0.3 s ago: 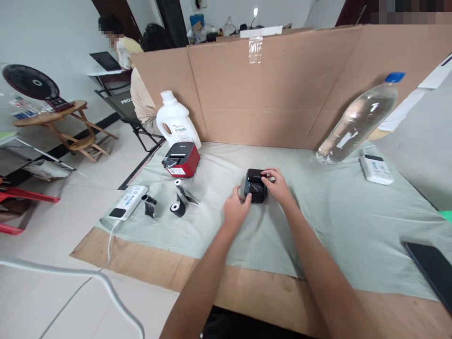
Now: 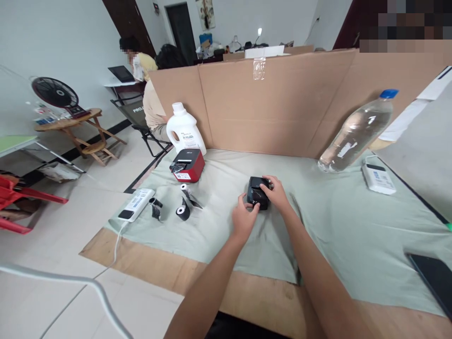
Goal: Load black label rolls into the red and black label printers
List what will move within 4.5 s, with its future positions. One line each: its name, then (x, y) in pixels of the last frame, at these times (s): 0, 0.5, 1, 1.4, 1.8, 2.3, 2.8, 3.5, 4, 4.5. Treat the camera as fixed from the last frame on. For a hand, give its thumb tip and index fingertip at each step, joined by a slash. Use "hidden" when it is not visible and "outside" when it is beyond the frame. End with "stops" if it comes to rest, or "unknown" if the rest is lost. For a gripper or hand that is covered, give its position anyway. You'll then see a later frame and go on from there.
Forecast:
black label printer: (258, 193) (257, 192) (257, 193) (257, 193) (254, 190) (339, 190) (351, 196) stops
red label printer: (188, 166) (188, 166) (188, 166) (188, 166) (188, 166) (188, 166) (188, 166) (187, 165) (244, 178) (257, 190)
left hand: (258, 204)/(246, 194) (258, 205)/(252, 196) (257, 207)/(252, 198) (256, 208)/(253, 198) (256, 208)/(250, 201) (263, 217)/(259, 202) (265, 217)/(261, 203) (172, 161)/(176, 166) (225, 181)/(227, 170) (243, 194)/(243, 185)
right hand: (263, 185)/(261, 178) (264, 177)/(260, 174) (262, 187)/(258, 178) (262, 186)/(260, 178) (246, 193)/(258, 177) (330, 188)/(346, 177) (314, 185)/(330, 169) unknown

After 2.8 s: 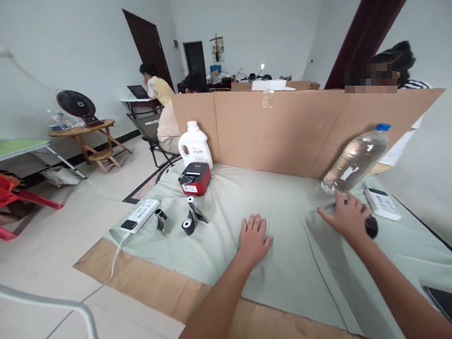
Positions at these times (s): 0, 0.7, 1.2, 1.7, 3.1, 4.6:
red label printer: (195, 179) (195, 178) (252, 193) (264, 207) stops
left hand: (272, 236)/(267, 220) (182, 173)/(184, 177) (235, 195)/(236, 185) (251, 210)/(250, 200) (252, 212)/(254, 207) (250, 210)/(251, 210)

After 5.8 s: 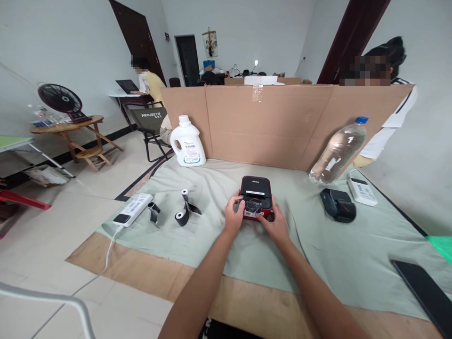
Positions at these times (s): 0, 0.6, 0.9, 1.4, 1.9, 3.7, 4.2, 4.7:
red label printer: (256, 198) (257, 197) (255, 196) (253, 194) (251, 194) (249, 183) (251, 186) (253, 189)
black label roll: hidden (254, 196) (254, 196) (254, 192) (253, 189) (209, 163) (192, 162) (181, 170)
left hand: (241, 201)/(243, 199) (241, 200)/(243, 197) (242, 200)/(243, 195) (242, 200)/(242, 193) (243, 200)/(242, 192) (229, 194)/(238, 202) unknown
right hand: (258, 213)/(270, 194) (257, 213)/(269, 194) (274, 201)/(271, 192) (259, 190)/(255, 189) (256, 191)/(253, 187) (212, 167)/(211, 162) (192, 159)/(195, 165) (179, 176)/(182, 171)

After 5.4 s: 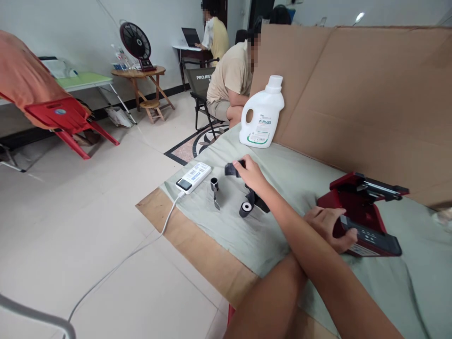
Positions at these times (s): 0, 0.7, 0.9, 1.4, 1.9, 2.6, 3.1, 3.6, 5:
red label printer: (362, 218) (362, 217) (363, 219) (370, 214) (364, 223) (364, 224) (362, 219) (357, 222) (354, 223)
black label roll: (239, 168) (232, 185) stops
black label roll: (251, 194) (251, 194) (254, 180) (318, 179) (383, 205) (352, 211) (361, 218) hidden hidden
left hand: (354, 232)/(345, 208) (355, 233)/(346, 208) (354, 232)/(345, 210) (344, 230)/(341, 220) (344, 231)/(343, 215) (350, 229)/(346, 213) (362, 245)/(376, 239) (367, 252)/(370, 253) (352, 231)/(349, 213)
right hand: (234, 162)/(238, 164) (245, 178)/(248, 176) (253, 183)/(252, 178) (318, 184)/(319, 172) (381, 209)/(372, 196) (352, 213)/(335, 205) (410, 194)/(401, 187) (388, 224)/(390, 213) (382, 229)/(373, 213)

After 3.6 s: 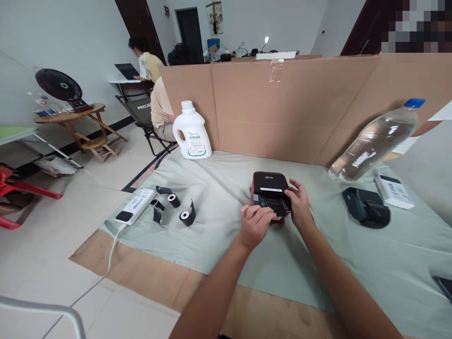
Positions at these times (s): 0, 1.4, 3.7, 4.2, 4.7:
black label printer: (367, 207) (367, 207) (367, 207) (359, 201) (295, 192)
red label printer: (270, 195) (271, 196) (194, 168) stops
left hand: (270, 216)/(275, 215) (260, 204)/(259, 191) (183, 164)/(184, 165) (238, 192)/(242, 185) (272, 222)/(272, 220)
right hand: (286, 189)/(288, 180) (285, 194)/(282, 184) (265, 191)/(271, 180) (349, 202)/(375, 193) (287, 196)/(318, 179)

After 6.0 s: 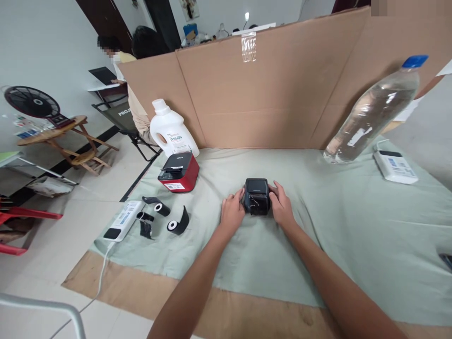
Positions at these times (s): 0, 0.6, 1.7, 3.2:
black label printer: (256, 196) (257, 197) (251, 193) (245, 192)
black label roll: hidden hidden (258, 186) (190, 194)
right hand: (270, 192)/(272, 180) (270, 193)/(271, 181) (261, 181)/(261, 182) (168, 232)/(168, 228)

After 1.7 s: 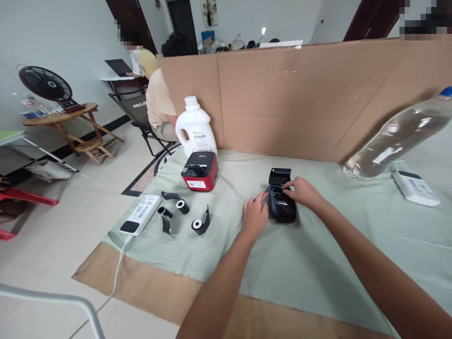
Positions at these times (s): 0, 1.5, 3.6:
black label printer: (282, 199) (274, 197) (290, 191)
black label roll: (280, 192) (211, 194) (211, 194)
black label roll: (199, 226) (196, 226) (271, 202)
right hand: (284, 188)/(284, 189) (193, 231)/(192, 226) (282, 209)/(269, 195)

